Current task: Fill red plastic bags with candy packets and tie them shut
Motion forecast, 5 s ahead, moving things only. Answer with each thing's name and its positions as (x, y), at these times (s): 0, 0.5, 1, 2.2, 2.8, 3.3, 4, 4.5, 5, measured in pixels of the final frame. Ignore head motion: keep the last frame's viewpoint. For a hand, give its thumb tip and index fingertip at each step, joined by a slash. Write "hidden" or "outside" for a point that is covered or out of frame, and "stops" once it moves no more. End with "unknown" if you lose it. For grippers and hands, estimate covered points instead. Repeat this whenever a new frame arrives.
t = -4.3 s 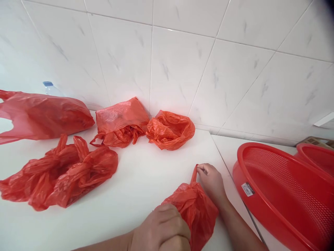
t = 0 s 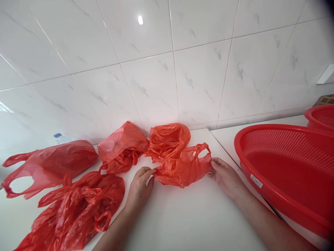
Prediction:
red plastic bag: (183, 169) (181, 179) (180, 185) (192, 192) (180, 186) (183, 187) (184, 193) (192, 215) (190, 199)
left hand: (152, 177)/(157, 172) (181, 203)/(174, 180) (174, 193)/(172, 175) (166, 183)/(163, 181) (157, 178)/(160, 179) (153, 174)/(154, 178) (151, 186)/(165, 172) (180, 203)/(188, 201) (167, 197)/(179, 193)
right hand: (210, 161)/(210, 164) (199, 171)/(200, 173) (189, 200)/(191, 198) unknown

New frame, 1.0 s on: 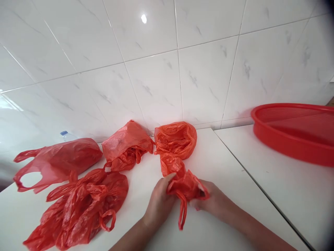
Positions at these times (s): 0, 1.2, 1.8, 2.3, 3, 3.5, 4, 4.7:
red plastic bag: (183, 184) (196, 192) (183, 185) (186, 186) (187, 192) (195, 215) (193, 198) (190, 196)
left hand: (177, 192)/(175, 174) (169, 182)/(166, 179) (160, 177)/(163, 177) (156, 172)/(157, 177) (154, 184)/(168, 171) (183, 202)/(191, 200) (170, 195)/(182, 192) (164, 190)/(166, 178)

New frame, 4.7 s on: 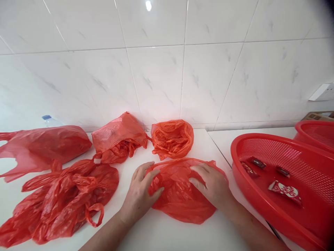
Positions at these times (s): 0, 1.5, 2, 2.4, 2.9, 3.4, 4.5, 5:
red plastic bag: (183, 192) (184, 195) (184, 198) (184, 198) (186, 202) (189, 210) (182, 194) (183, 193)
bunch of red and white candy packets: (278, 183) (262, 165) (265, 162) (268, 159) (273, 154) (196, 190) (181, 191) (181, 191)
small red and gold candy packets: hidden hidden hidden hidden (252, 180) (252, 180) (252, 180) (250, 171)
left hand: (157, 185)/(160, 173) (157, 179)/(160, 179) (155, 178)/(163, 175) (156, 179)/(163, 175) (159, 185)/(166, 179) (158, 186)/(166, 180) (157, 184)/(165, 180) (157, 184)/(164, 179)
right hand: (192, 177)/(190, 169) (269, 169)/(272, 172) unknown

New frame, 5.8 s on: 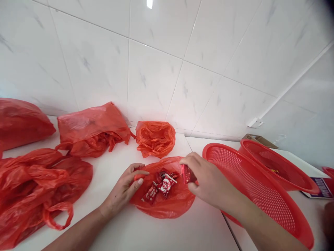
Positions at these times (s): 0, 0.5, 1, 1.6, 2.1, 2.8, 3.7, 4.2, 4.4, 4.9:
red plastic bag: (164, 190) (165, 190) (170, 174) (171, 181) (166, 179) (162, 186) (160, 208) stops
small red and gold candy packets: (186, 174) (172, 180) hidden hidden hidden hidden hidden hidden hidden hidden
left hand: (142, 178)/(150, 176) (141, 179)/(148, 174) (134, 126)/(141, 131) (132, 120)/(136, 107) unknown
right hand: (197, 180)/(182, 171) (195, 169)/(197, 161) (220, 154)/(219, 158) (234, 151)/(230, 151) (188, 180)/(191, 158) (180, 160)/(178, 164) (155, 188)/(154, 179) (161, 181)/(157, 175) (172, 170)/(159, 174) (160, 184)/(160, 177)

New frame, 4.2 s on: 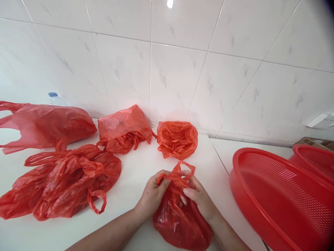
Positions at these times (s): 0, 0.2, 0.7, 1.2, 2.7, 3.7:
red plastic bag: (180, 215) (180, 214) (180, 216) (181, 214) (180, 203) (68, 175)
left hand: (173, 178)/(177, 181) (170, 175)/(172, 180) (173, 179)/(177, 173) (171, 180)/(174, 178) (195, 227)/(199, 206) (87, 168)/(77, 148)
right hand: (182, 185)/(177, 178) (194, 175)/(180, 178) (180, 188)/(181, 180) (189, 179)/(184, 175) (184, 185)/(182, 181) (185, 182)/(182, 180)

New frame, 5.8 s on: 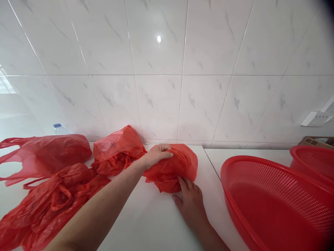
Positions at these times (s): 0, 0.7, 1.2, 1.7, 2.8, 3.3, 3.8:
red plastic bag: (170, 164) (155, 136) (180, 186) (172, 197) (187, 189) (186, 210) (179, 195)
left hand: (173, 154)/(167, 157) (154, 140)/(151, 138) (166, 227)/(177, 198) (164, 203)/(167, 208) (165, 209)/(157, 177) unknown
right hand: (178, 194)/(179, 178) (171, 183)/(175, 166) unknown

